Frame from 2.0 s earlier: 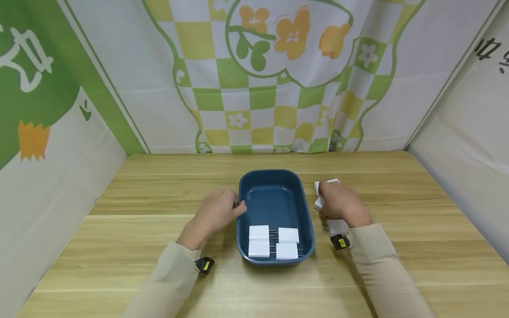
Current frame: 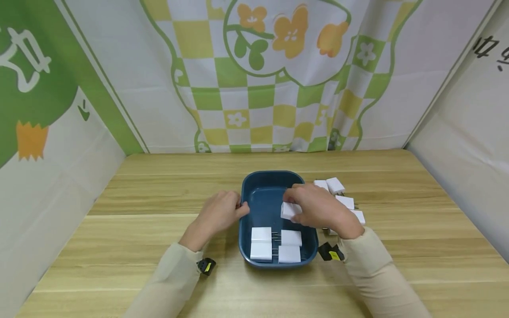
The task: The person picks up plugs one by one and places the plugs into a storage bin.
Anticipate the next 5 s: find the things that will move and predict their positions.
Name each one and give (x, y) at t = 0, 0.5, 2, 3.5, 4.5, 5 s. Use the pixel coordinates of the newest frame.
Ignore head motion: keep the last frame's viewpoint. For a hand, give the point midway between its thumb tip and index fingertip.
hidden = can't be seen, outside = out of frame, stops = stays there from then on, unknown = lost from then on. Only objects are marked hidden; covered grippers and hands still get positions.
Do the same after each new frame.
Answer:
blue plastic storage bin: (278, 219) hidden (278, 218) (269, 216) stops
white charger plug: (290, 211) (290, 214) (287, 218) (281, 224) stops
white charger plug: (345, 202) (345, 202) (345, 202) hidden (340, 202) (336, 195)
right hand: (280, 210) (281, 213) (277, 218) (300, 196) (331, 204) (330, 201)

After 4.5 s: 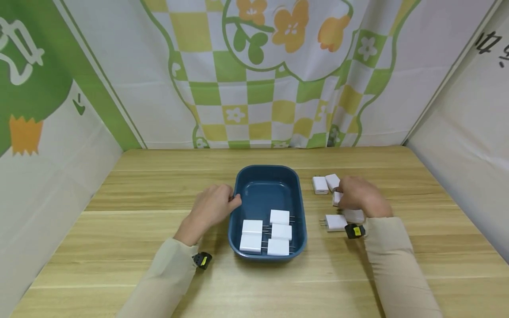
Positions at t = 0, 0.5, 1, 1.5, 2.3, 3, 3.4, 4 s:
white charger plug: (339, 199) (336, 192) (313, 182) (291, 196) (285, 206) (283, 209) stops
right hand: (330, 201) (329, 198) (303, 185) (281, 198) (275, 205) (274, 208) stops

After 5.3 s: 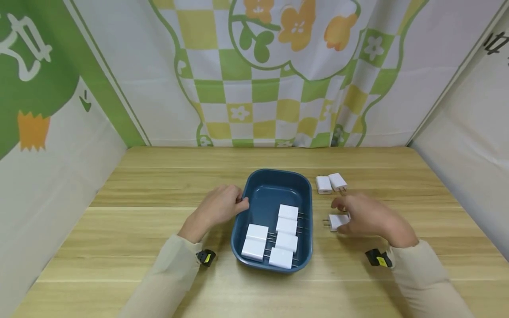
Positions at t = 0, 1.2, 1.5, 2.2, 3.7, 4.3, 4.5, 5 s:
white charger plug: (339, 223) (341, 208) (337, 198) (308, 191) (297, 204) stops
right hand: (325, 217) (329, 210) (322, 197) (297, 192) (286, 203) (287, 204) (287, 204) (286, 199)

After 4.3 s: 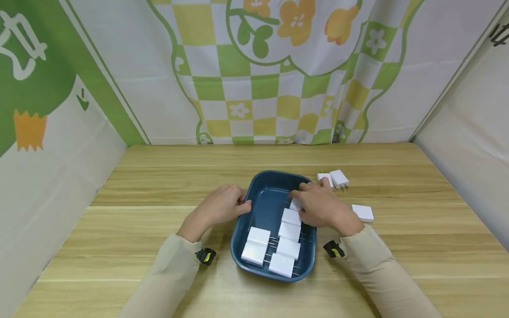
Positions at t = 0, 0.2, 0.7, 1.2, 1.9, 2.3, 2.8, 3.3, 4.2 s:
white charger plug: (363, 213) (363, 213) (363, 213) (363, 213) (355, 209) (360, 211) (340, 198) (305, 207) (288, 215)
right hand: (288, 202) (288, 202) (286, 197) (312, 186) (334, 206) (344, 212) (324, 200) (291, 207) (276, 215)

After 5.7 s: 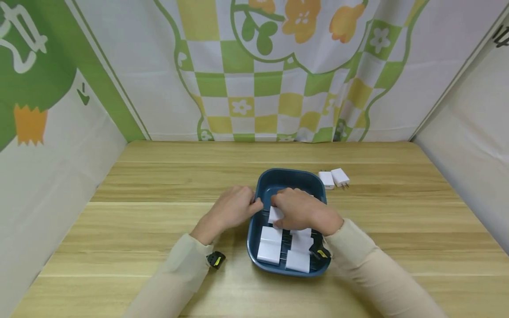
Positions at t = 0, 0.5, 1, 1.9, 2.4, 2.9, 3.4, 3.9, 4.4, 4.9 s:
white charger plug: (340, 177) (340, 177) (340, 177) (340, 177) (340, 177) (338, 173) (338, 173) (341, 168) (334, 164) (311, 175)
right hand: (265, 215) (264, 217) (263, 218) (281, 191) (316, 174) (331, 180) (330, 180) (334, 173) (325, 167) (304, 175)

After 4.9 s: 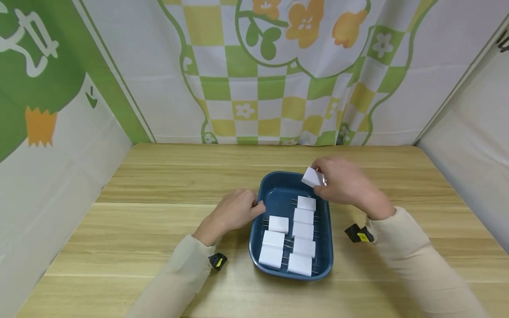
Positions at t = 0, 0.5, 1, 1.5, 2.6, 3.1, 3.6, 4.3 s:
white charger plug: (313, 178) (287, 189) (276, 202) (276, 207) stops
right hand: (306, 177) (280, 188) (270, 200) (271, 205) (273, 199) (294, 176) (311, 173) (318, 179)

